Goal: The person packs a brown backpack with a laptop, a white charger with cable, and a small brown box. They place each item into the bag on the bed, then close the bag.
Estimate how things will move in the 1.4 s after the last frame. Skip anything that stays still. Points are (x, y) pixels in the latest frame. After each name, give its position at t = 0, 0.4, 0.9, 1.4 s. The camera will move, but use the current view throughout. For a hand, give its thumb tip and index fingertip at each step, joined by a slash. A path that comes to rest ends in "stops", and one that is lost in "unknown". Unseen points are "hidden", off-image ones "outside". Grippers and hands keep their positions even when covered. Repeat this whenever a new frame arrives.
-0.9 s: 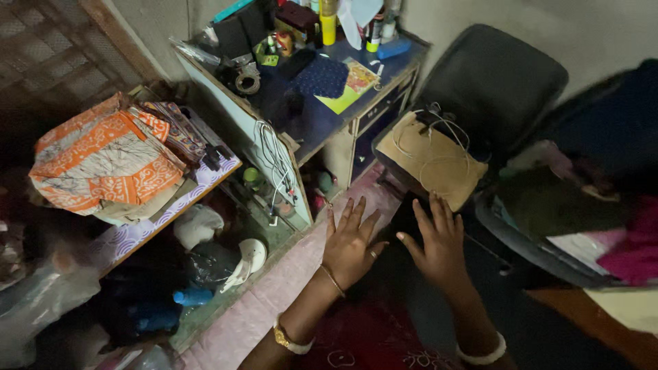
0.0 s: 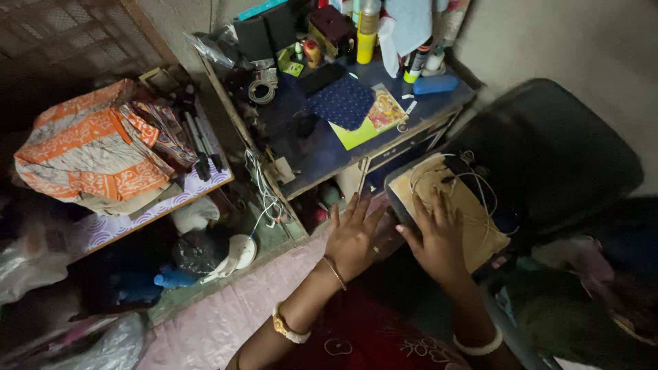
left hand: (389, 241)/(384, 202) (366, 181)/(361, 145) (328, 121)/(319, 92) (302, 127)/(289, 108)
right hand: (398, 229)/(416, 193) (381, 168)/(394, 136) (343, 110)/(349, 79) (330, 90)/(321, 69)

